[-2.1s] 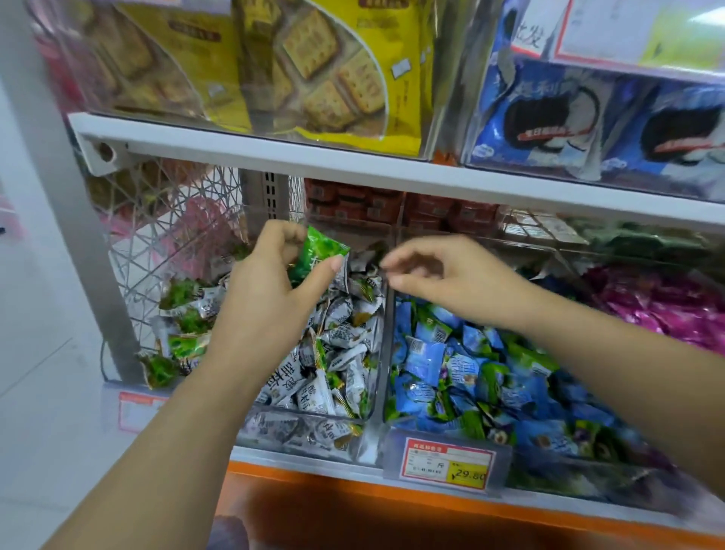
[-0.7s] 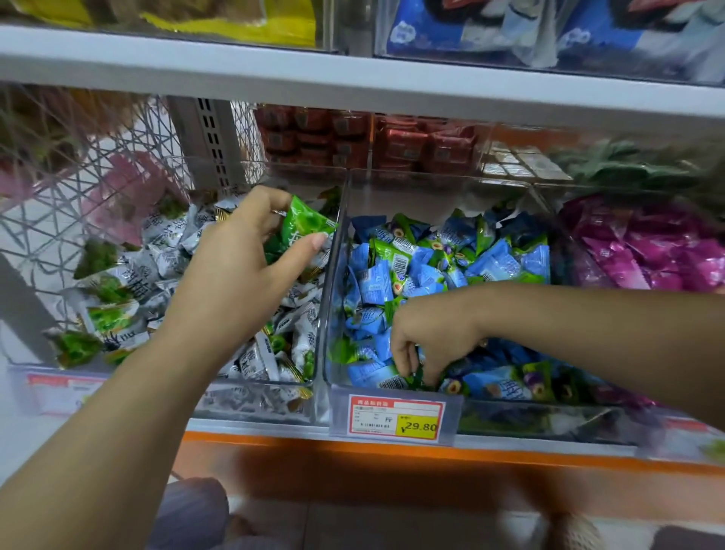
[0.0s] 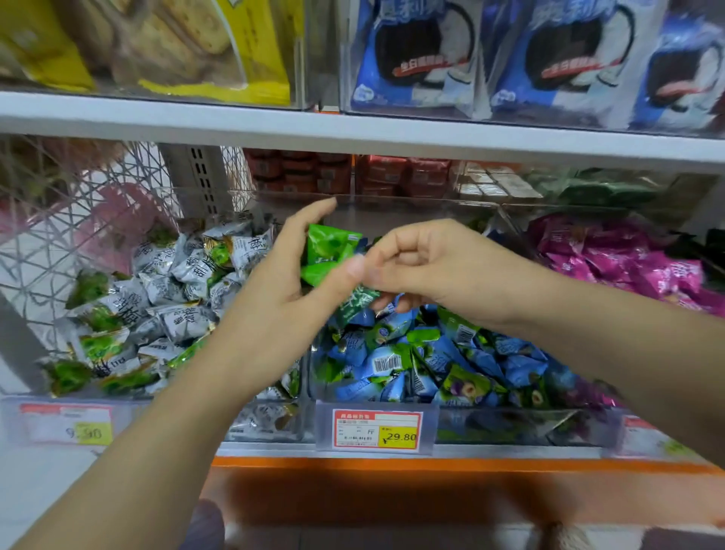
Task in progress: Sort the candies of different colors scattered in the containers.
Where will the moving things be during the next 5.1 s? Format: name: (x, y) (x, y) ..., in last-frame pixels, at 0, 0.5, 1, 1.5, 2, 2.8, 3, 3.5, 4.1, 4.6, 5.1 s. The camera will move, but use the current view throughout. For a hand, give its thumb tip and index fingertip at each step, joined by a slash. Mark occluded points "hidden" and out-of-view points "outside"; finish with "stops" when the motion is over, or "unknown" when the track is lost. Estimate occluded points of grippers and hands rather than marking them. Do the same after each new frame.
bright green wrapped candy bunch: (328, 252) (279, 243) (266, 250) (260, 253) (197, 241) (205, 237) (278, 263) (322, 268) stops
white and green wrapped candy: hidden hidden hidden hidden (359, 292) (248, 243) (224, 232) stops
left hand: (367, 253)/(341, 189) (327, 254)/(290, 191) (309, 260)/(273, 200) (304, 263)/(273, 200) (246, 253)/(204, 186) (244, 250)/(237, 197) (314, 279)/(310, 226) (355, 283)/(348, 231) (365, 282)/(353, 236) (358, 286)/(357, 237) (364, 282)/(356, 240)
right hand: (358, 280)/(363, 280) (384, 361)/(372, 363) (377, 362)/(393, 358) (380, 398)/(379, 364) (348, 311)/(337, 272) (303, 248)/(275, 226) (414, 339)/(392, 340) (411, 356)/(400, 389) (404, 320)/(403, 345) (397, 321)/(392, 345) (382, 263)/(372, 286)

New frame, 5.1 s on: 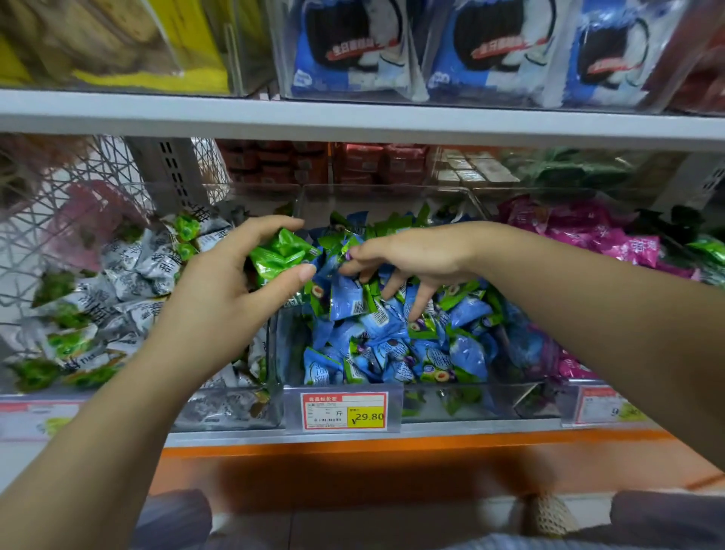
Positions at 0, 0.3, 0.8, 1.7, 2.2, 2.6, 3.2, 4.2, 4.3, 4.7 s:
bright green wrapped candy bunch: (282, 255) (278, 256) (281, 254) (639, 261) outside hidden hidden hidden hidden hidden
blue and green wrapped candy: hidden hidden hidden (635, 354) (635, 354) (635, 354) (635, 354) (652, 331) (682, 308) hidden
dark green wrapped candy: hidden hidden hidden hidden hidden hidden hidden hidden (638, 311) (657, 288)
left hand: (321, 268)/(313, 227) (318, 265)/(307, 224) (311, 269)/(310, 222) (681, 285)/(667, 236) outside outside (679, 350)/(684, 323) (635, 317)/(630, 321) (643, 294)/(657, 303) (445, 264)/(451, 262)
right hand: (349, 250)/(343, 274) (352, 223)/(338, 236) (374, 333)/(351, 317) outside outside outside (717, 302)/(695, 281) (633, 307)/(627, 270) (647, 300)/(632, 266) (675, 276)/(669, 257)

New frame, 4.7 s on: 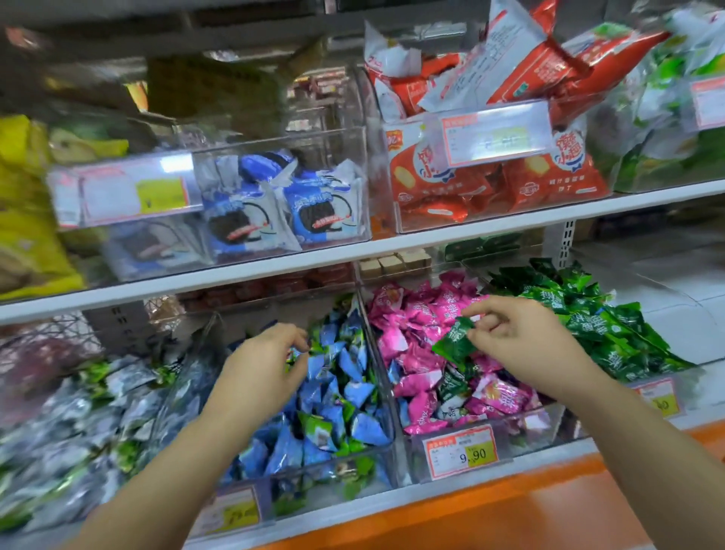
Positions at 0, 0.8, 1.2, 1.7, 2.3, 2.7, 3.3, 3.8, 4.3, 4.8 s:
dark green wrapped candy: (457, 342) (408, 344) (407, 343) (517, 295) hidden hidden hidden hidden hidden hidden
dark green wrapped candy: (453, 386) (453, 386) (455, 378) (597, 300) hidden hidden hidden hidden hidden hidden
left hand: (305, 355)/(307, 354) (421, 345)/(421, 312) (422, 344)/(418, 310) (535, 298)/(516, 293) (578, 311)/(575, 285) (531, 300)/(545, 294) (509, 365)/(501, 341) (494, 355)/(513, 334) (521, 381)/(524, 367) (514, 366)/(512, 345)
right hand: (466, 330)/(456, 317) (450, 378)/(439, 353) (451, 378)/(443, 345) (593, 305)/(607, 286) (620, 322)/(613, 295) (594, 309)/(577, 284) (542, 347)/(522, 318) stops

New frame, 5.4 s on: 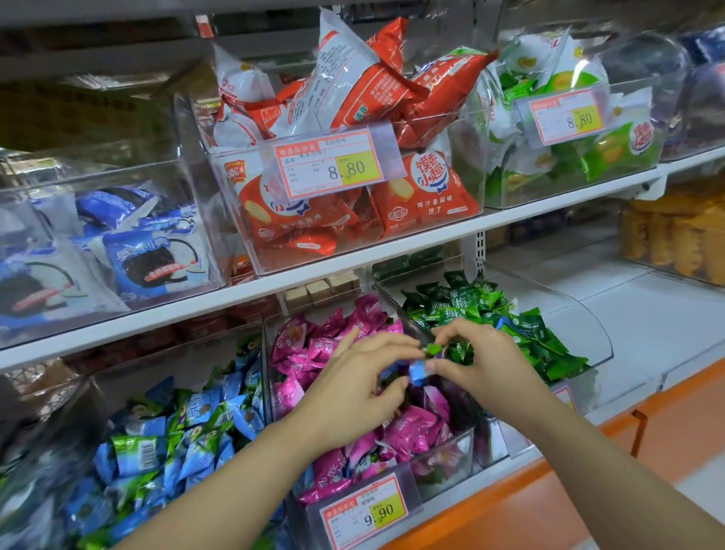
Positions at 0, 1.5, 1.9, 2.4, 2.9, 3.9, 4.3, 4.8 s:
blue and green wrapped candy: (421, 365) (432, 338) (417, 344) (313, 361) hidden hidden hidden hidden
blue and green wrapped candy: hidden (398, 352) (383, 336) (307, 377) hidden hidden hidden hidden
bright green wrapped candy: hidden (393, 392) (393, 392) (393, 392) (393, 392) (397, 393) (415, 335) (462, 310)
left hand: (409, 373)/(430, 346) (398, 337)/(398, 343) (376, 318)/(386, 319) (336, 378)/(330, 338) (185, 409)/(162, 365) (401, 387)/(404, 381) (408, 329)/(413, 325) (427, 399)/(427, 378)
right hand: (421, 366)/(433, 351) (431, 337)/(444, 324) (412, 329)/(428, 340) (333, 338)/(335, 370) (373, 335)/(366, 352) (429, 372)/(420, 351) (408, 352)/(412, 308) (456, 316)/(466, 296)

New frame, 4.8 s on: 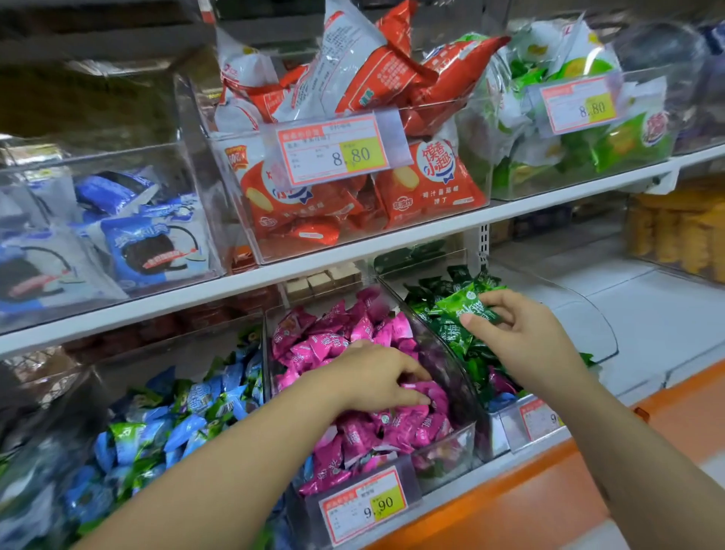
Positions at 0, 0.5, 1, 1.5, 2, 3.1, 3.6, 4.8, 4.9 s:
bright green wrapped candy: (466, 304) (485, 309) (487, 312) (484, 313) (475, 310) hidden hidden hidden hidden
left hand: (428, 393)/(429, 372) (403, 388)/(366, 410) (416, 403)/(412, 375) (403, 382)/(416, 388) (390, 351)/(409, 351) (388, 365)/(392, 332) (422, 435)/(441, 414) (428, 430)/(431, 417) (424, 414)/(422, 409)
right hand: (460, 310)/(470, 290) (479, 316)/(490, 298) (479, 320)/(490, 299) (477, 318)/(487, 297) (464, 319)/(477, 302) (517, 333)/(515, 305) (454, 341)/(436, 324) (457, 379)/(436, 363) (457, 379)/(437, 362)

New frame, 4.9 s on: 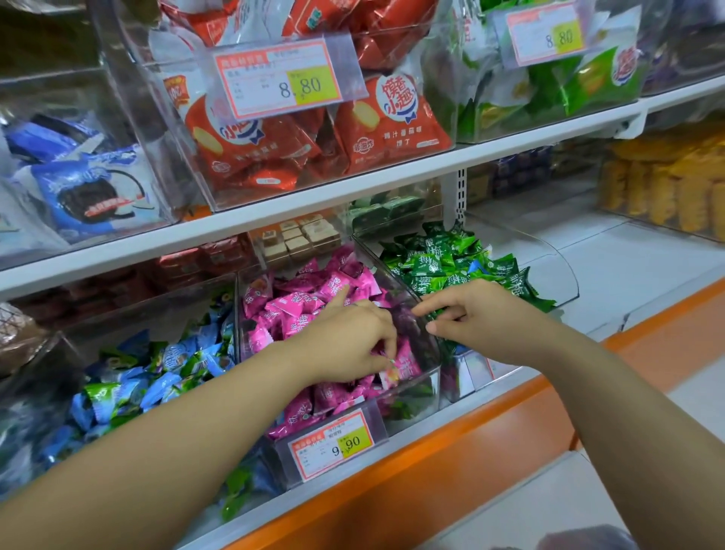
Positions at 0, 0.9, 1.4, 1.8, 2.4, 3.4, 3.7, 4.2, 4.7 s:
white and green wrapped candy: hidden (404, 370) (364, 317) (106, 377) hidden hidden hidden hidden hidden
left hand: (394, 360)/(392, 356) (397, 378)/(414, 351) (369, 330)/(371, 312) (130, 383)/(124, 359) outside (314, 349)/(331, 342) (427, 363)/(432, 354) (418, 427)/(408, 352) (404, 363)/(406, 341)
right hand: (423, 324)/(405, 310) (422, 323)/(405, 310) (407, 300)/(391, 293) (251, 374)/(246, 356) (205, 397)/(204, 376) (401, 308)/(394, 301) (439, 327)/(423, 313) (438, 344)/(420, 316) (436, 345)/(420, 317)

